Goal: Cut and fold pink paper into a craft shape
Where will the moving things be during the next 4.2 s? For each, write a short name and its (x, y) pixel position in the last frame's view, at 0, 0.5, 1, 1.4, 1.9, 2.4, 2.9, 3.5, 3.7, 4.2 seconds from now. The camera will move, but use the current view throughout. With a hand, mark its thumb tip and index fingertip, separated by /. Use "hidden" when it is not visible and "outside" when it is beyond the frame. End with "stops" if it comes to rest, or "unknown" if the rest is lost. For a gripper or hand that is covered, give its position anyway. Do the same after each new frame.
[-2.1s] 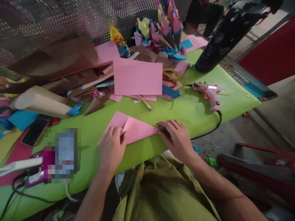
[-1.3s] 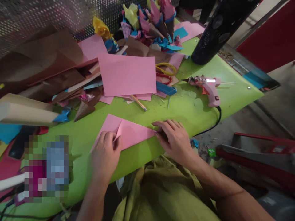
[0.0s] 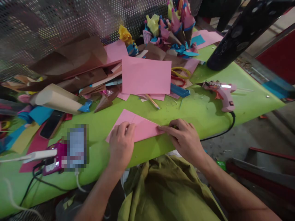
pink folding paper sheet: (135, 126) (128, 128) (129, 127) (131, 128) (130, 128) (133, 131) (131, 134) (128, 131) (131, 136) (140, 137)
left hand: (132, 131)/(134, 126) (151, 149)/(152, 130) (151, 150)/(152, 130) (151, 149)/(153, 131) (150, 151)/(152, 132) (130, 161)/(131, 142) (118, 167)/(117, 148) (128, 154)/(129, 139) (128, 151)/(125, 136) (128, 145)/(137, 130)
right hand: (171, 132)/(158, 128) (170, 131)/(158, 128) (170, 131)/(158, 127) (166, 134)/(156, 127) (167, 148)/(160, 134) (167, 148)/(160, 135) (167, 149)/(160, 136) (154, 162)/(146, 149) (147, 182)/(136, 169) (156, 151)/(148, 140)

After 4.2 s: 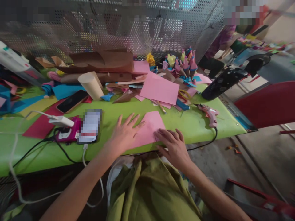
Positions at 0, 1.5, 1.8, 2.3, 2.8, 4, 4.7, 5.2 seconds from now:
pink folding paper sheet: (148, 129) (146, 137) (143, 132) (144, 130) (144, 130) (143, 128) (147, 126) (139, 121)
blue utility knife: (182, 106) (182, 106) (182, 106) (182, 106) (182, 106) (182, 106) (182, 106) (189, 102)
left hand: (137, 133)/(146, 124) (131, 147)/(139, 142) (134, 148)/(137, 142) (134, 137)/(134, 142) (133, 137)/(134, 136) (150, 153)/(153, 137) (151, 137)/(150, 123) (144, 132)/(153, 123)
right hand: (159, 144)/(154, 133) (165, 142)/(159, 139) (162, 135)/(160, 137) (160, 131)/(163, 135) (160, 130)/(162, 133) (160, 147)/(154, 136) (181, 107)/(179, 100) (195, 109)/(192, 102)

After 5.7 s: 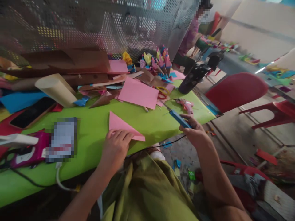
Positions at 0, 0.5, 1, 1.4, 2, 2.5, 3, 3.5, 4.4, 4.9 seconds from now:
pink folding paper sheet: (122, 127) (121, 128) (123, 129) (121, 130) (121, 130) (125, 129) (127, 129) stops
blue utility knife: (180, 120) (164, 138) (165, 142) (164, 143) (162, 145) (161, 144) (163, 144) (159, 144) (154, 146) (145, 152)
left hand: (127, 139)/(135, 137) (127, 138)/(132, 136) (127, 133)/(131, 126) (133, 142)/(140, 130) (135, 142)/(141, 129) (142, 139)/(143, 125) (131, 138)/(137, 126) (136, 136)/(139, 123) unknown
right hand: (182, 128)/(180, 118) (169, 145)/(165, 136) (169, 147)/(165, 140) (170, 147)/(164, 140) (167, 150)/(162, 142) (166, 149)/(161, 142) (167, 150)/(162, 142) (164, 149)/(158, 141) (158, 152)/(152, 144) (152, 156)/(146, 149)

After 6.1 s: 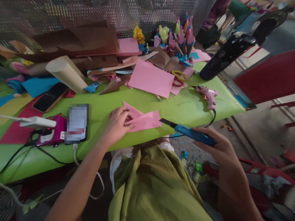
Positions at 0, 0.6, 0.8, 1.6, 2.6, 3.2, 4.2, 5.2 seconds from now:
pink folding paper sheet: (136, 118) (138, 121) (138, 121) (138, 122) (136, 121) (136, 121) (131, 82) (130, 81)
pink paper strip: (147, 120) (144, 116) (144, 116) (144, 118) (123, 84) (125, 83) hidden hidden
blue utility knife: (190, 132) (173, 136) (158, 139) (151, 142) (165, 81) (156, 82) (163, 85) (163, 85)
left hand: (133, 124)/(131, 121) (133, 122)/(128, 122) (133, 122)/(129, 123) (131, 122)/(128, 124) (115, 87)/(113, 88) (126, 95)/(127, 88) (127, 89)/(125, 90) (126, 86)/(125, 86)
right hand: (194, 141)/(192, 131) (177, 144)/(174, 134) (164, 146)/(160, 137) (156, 148)/(152, 139) (168, 86)/(168, 78) (161, 90)/(157, 84) (139, 84)/(141, 91) (149, 87)/(145, 77)

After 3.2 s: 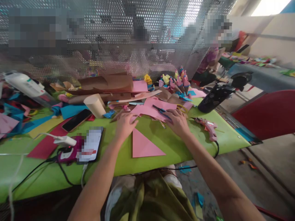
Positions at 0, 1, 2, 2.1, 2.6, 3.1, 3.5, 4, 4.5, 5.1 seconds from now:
pink folding paper sheet: (144, 146) (142, 114) (142, 112) (142, 113) (145, 146) (150, 150) (150, 145) (151, 147) (151, 148) (150, 149)
blue utility knife: (162, 112) (168, 115) stops
left hand: (137, 121)/(138, 116) (139, 118)/(137, 118) (138, 116)/(137, 115) (138, 116)/(137, 115) (135, 151)/(135, 132) (148, 182)/(151, 159) (138, 149)/(138, 147) (139, 148)/(137, 140) (138, 146)/(137, 141) (138, 146)/(138, 144)
right hand: (166, 119)/(163, 114) (148, 115)/(150, 120) (156, 117)/(153, 110) (159, 121)/(149, 110) (162, 148)/(151, 147) (165, 154)/(158, 153) (163, 143)/(164, 143) (165, 145)/(157, 143) (165, 145)/(156, 141) (165, 144)/(157, 140)

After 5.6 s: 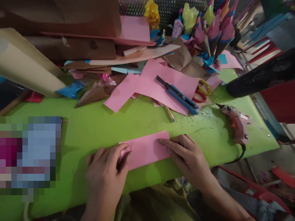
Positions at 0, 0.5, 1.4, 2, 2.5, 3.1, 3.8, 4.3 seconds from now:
pink folding paper sheet: (145, 150) (145, 150) (144, 147) (145, 147) (145, 152) (141, 155) (143, 158) (146, 153)
left hand: (127, 153)/(126, 149) (124, 154)/(129, 146) (149, 177)/(155, 156) (146, 182)/(153, 160) (125, 191)/(133, 173) (121, 172)/(120, 150) (115, 177)/(132, 169) (126, 173)/(140, 166)
right hand: (171, 148)/(158, 140) (167, 146)/(156, 138) (168, 148)/(159, 138) (166, 173)/(155, 160) (166, 172)/(156, 161) (147, 157)/(137, 138) (169, 155)/(161, 161) (169, 160)/(158, 157)

